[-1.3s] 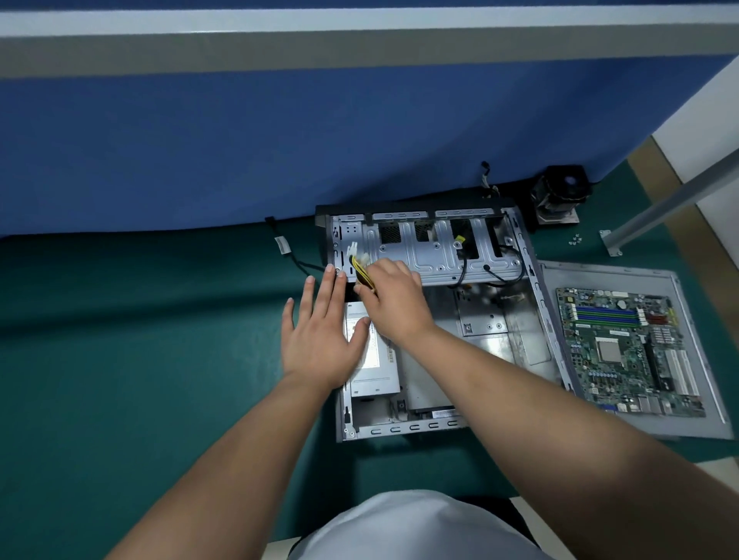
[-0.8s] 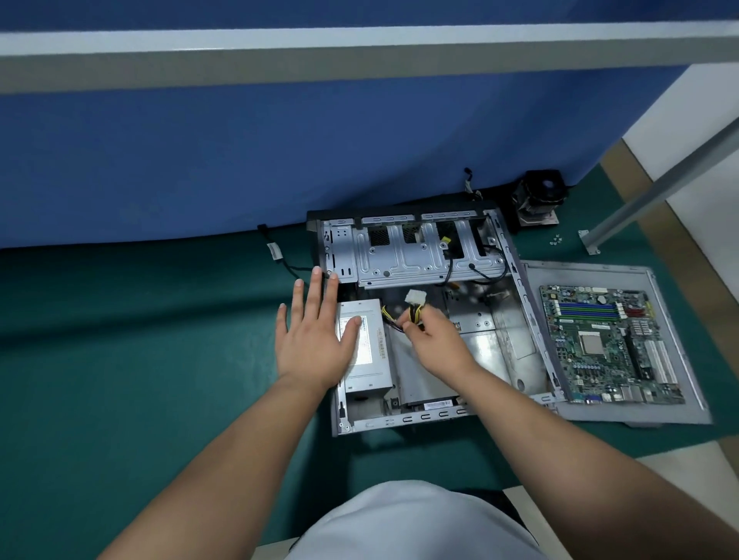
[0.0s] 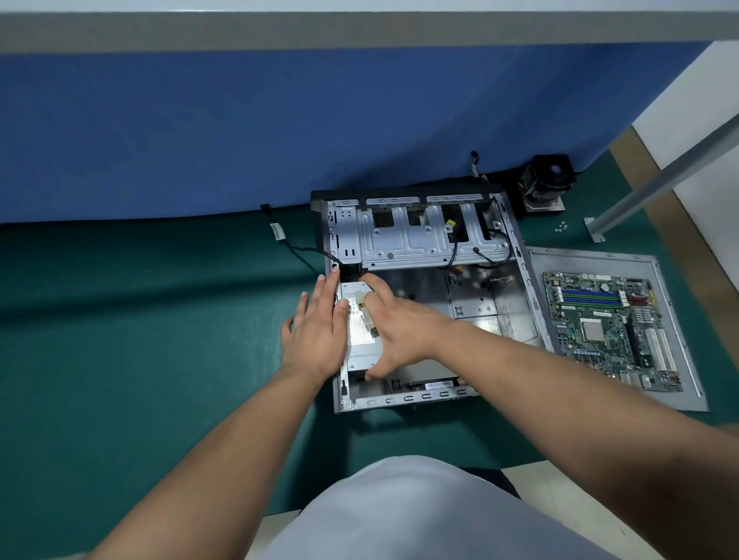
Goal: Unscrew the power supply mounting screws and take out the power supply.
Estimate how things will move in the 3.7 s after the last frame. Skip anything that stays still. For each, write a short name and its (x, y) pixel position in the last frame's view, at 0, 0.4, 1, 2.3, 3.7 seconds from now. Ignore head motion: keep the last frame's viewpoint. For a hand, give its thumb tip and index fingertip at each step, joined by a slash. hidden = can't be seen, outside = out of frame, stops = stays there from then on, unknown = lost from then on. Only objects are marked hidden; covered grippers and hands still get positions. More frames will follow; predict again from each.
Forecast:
gray metal power supply with attached cables: (365, 327) (364, 328) (409, 320) (599, 229) (602, 316)
left hand: (339, 301)/(335, 271) (336, 301)/(333, 269) (344, 303)/(343, 276) (596, 224)/(552, 203) (627, 337)/(615, 326)
right hand: (372, 380)/(369, 312) (379, 376)/(373, 316) (410, 371)/(418, 305) (676, 235)/(647, 229) (638, 316)/(661, 313)

